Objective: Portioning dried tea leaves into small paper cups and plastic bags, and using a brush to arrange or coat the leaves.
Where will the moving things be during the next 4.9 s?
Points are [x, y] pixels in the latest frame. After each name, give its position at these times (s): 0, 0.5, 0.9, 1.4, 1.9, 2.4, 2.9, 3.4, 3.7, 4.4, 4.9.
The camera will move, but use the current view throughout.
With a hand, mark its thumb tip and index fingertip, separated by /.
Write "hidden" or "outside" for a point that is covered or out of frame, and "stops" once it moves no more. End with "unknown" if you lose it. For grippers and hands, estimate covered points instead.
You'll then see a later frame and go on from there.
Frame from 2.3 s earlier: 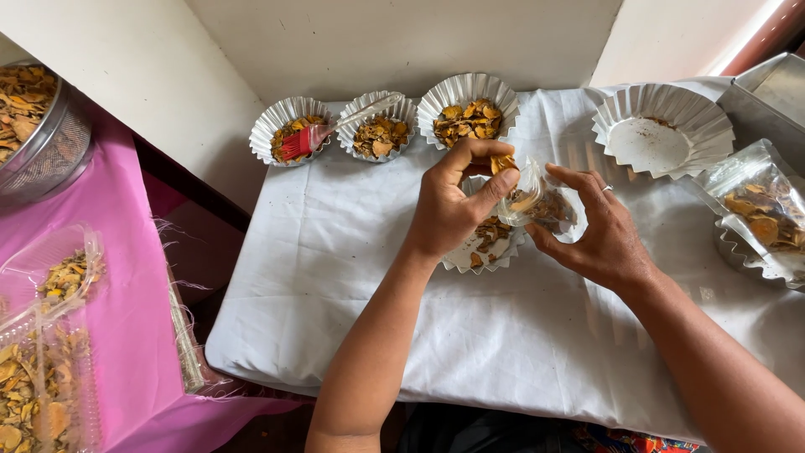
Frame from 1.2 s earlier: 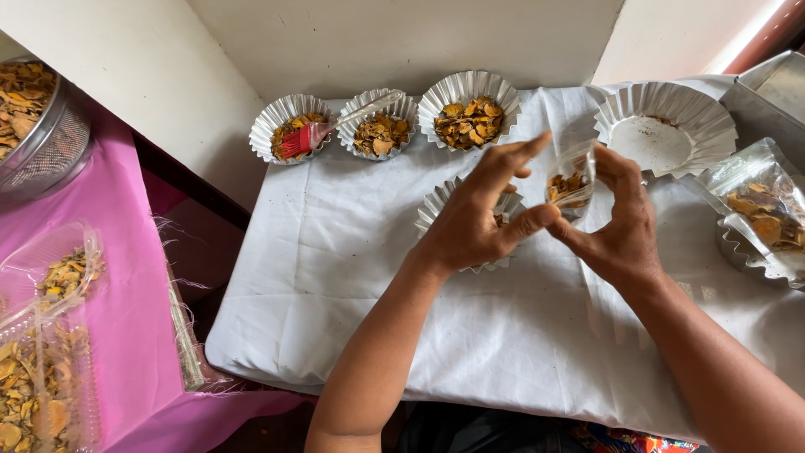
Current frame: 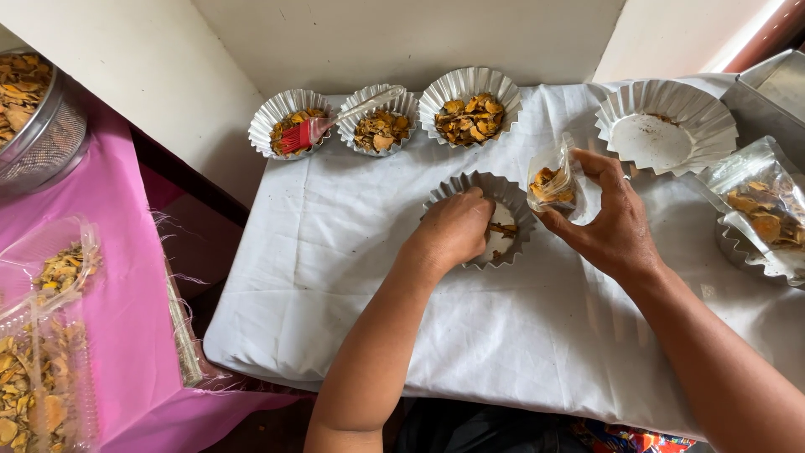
small clear plastic bag of dried leaves: [552, 181] [546, 191] [542, 202] stops
left hand: [474, 229]/[479, 229] [490, 219]/[493, 201] [515, 180]/[508, 169] [505, 179]/[513, 163] [466, 199]/[478, 186] [478, 231]/[497, 222] [497, 230]/[491, 211] [496, 222]/[494, 211] [508, 220]/[497, 218] [494, 176]/[492, 175] [517, 169]/[522, 166]
right hand: [538, 216]/[577, 154] [536, 222]/[569, 157] [531, 230]/[555, 165] [531, 229]/[554, 166] [535, 227]/[561, 162] [534, 227]/[561, 162] [534, 230]/[559, 165] [532, 230]/[558, 166] stops

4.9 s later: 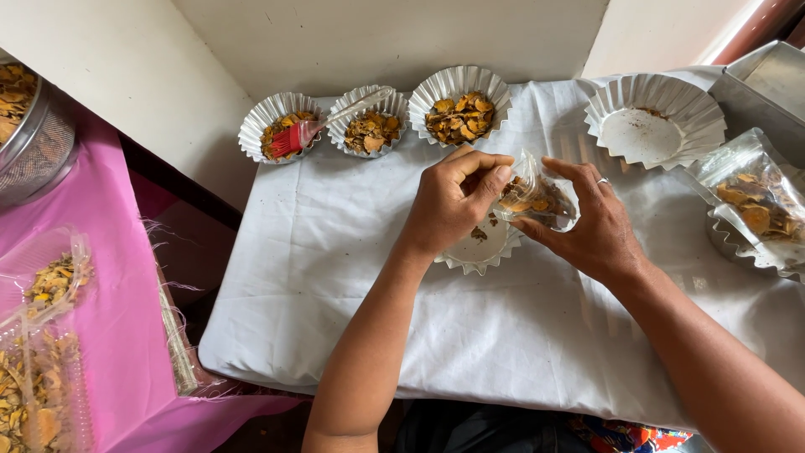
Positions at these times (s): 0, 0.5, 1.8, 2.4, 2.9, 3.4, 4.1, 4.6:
small clear plastic bag of dried leaves: [532, 194] [531, 193] [545, 182] [542, 183] [541, 185] [539, 188] [531, 196] [533, 195]
left hand: [506, 167]/[511, 163] [479, 185]/[484, 181] [470, 220]/[480, 217] [452, 241]/[472, 228] [466, 224]/[479, 218] [483, 227]/[490, 229] [496, 166]/[497, 157] [496, 171]/[502, 164]
right hand: [518, 226]/[546, 160] [520, 224]/[548, 158] [529, 214]/[564, 148] [528, 217]/[562, 151] [528, 220]/[559, 152] [524, 222]/[553, 155] [521, 225]/[542, 165] [522, 226]/[546, 163]

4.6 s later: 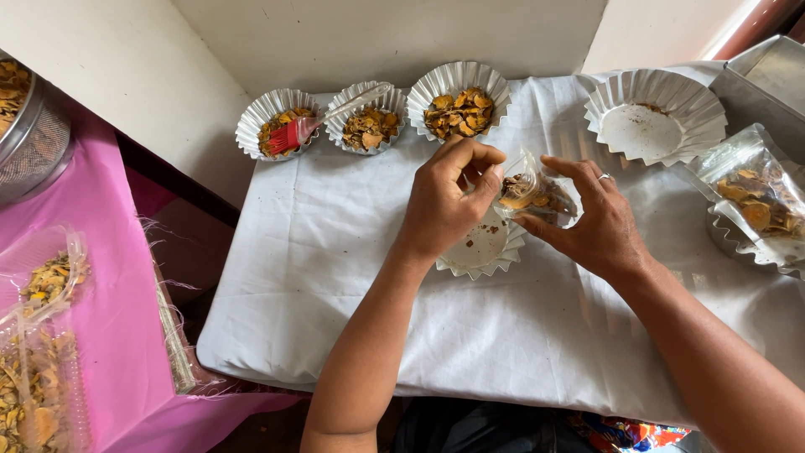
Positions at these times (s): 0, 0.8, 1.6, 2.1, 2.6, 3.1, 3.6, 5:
small clear plastic bag of dried leaves: [532, 191] [543, 183] [542, 184] [536, 188] [559, 179] [582, 162] [701, 48] [641, 113]
left hand: [495, 167]/[501, 161] [468, 222]/[474, 221] [474, 200]/[478, 202] [505, 164]/[512, 163] [549, 211]/[552, 160] [532, 186]/[526, 141] [489, 160]/[486, 131] [478, 200]/[471, 180]
right hand: [521, 223]/[546, 159] [528, 215]/[562, 149] [528, 215]/[560, 153] [526, 220]/[552, 161] [533, 206]/[606, 121] [546, 187]/[628, 112] [657, 76]/outside unknown

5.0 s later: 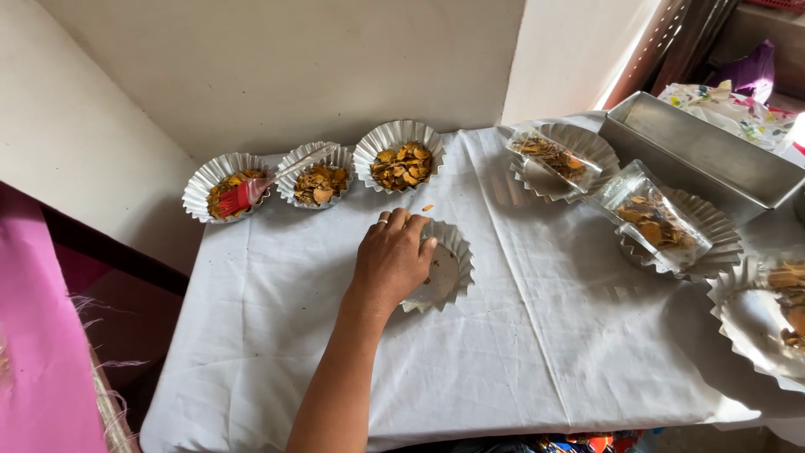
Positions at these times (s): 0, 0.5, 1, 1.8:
fluted metal tin: [425, 264] [446, 259] [503, 269] [506, 269]
fluted metal tin of dried leaves: hidden hidden [727, 127] [347, 252]
left hand: [432, 243]/[424, 225] [404, 265]/[403, 240] [460, 276]/[456, 236] [353, 301]/[341, 294]

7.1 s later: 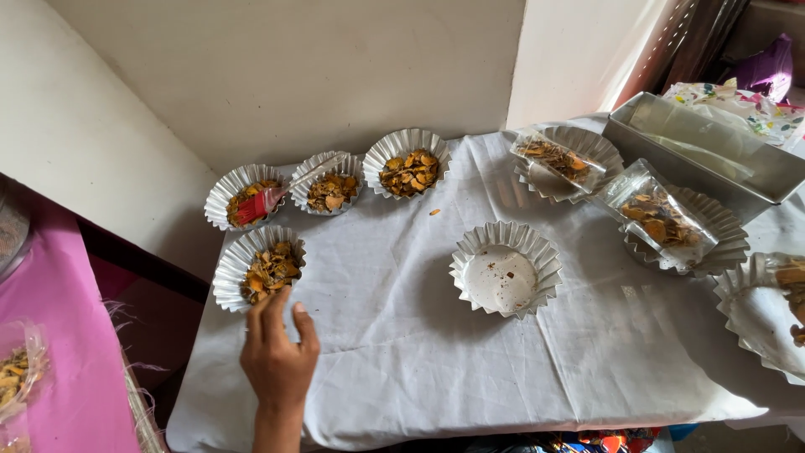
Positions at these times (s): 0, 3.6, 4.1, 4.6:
fluted metal tin holding a filled bag: [683, 230] [702, 245] [732, 275] [782, 325]
larger clear bag of dried leaves: [657, 216] [675, 231] [701, 248] [768, 294]
left hand: [298, 304]/[289, 289] [359, 298]/[354, 281] stops

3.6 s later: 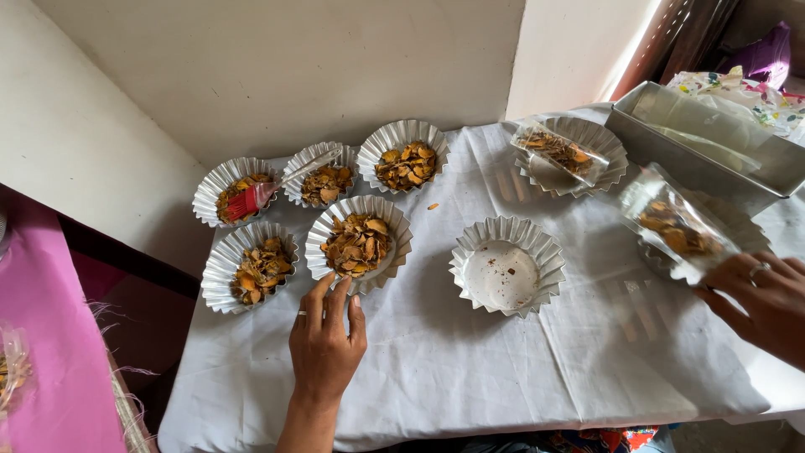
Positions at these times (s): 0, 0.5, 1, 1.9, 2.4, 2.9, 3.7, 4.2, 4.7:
small clear plastic bag of dried leaves: [558, 151] [558, 151] [558, 151] [558, 151] [558, 151] [558, 151] [558, 151] [589, 177] [627, 195]
wide fluted metal tin: [570, 157] [570, 157] [570, 157] [570, 157] [570, 157] [570, 157] [570, 157] [602, 184] [640, 206]
fluted metal tin holding a filled bag: [702, 239] [734, 271] [788, 324] stops
larger clear bag of dried leaves: [675, 225] [706, 245] [789, 302] stops

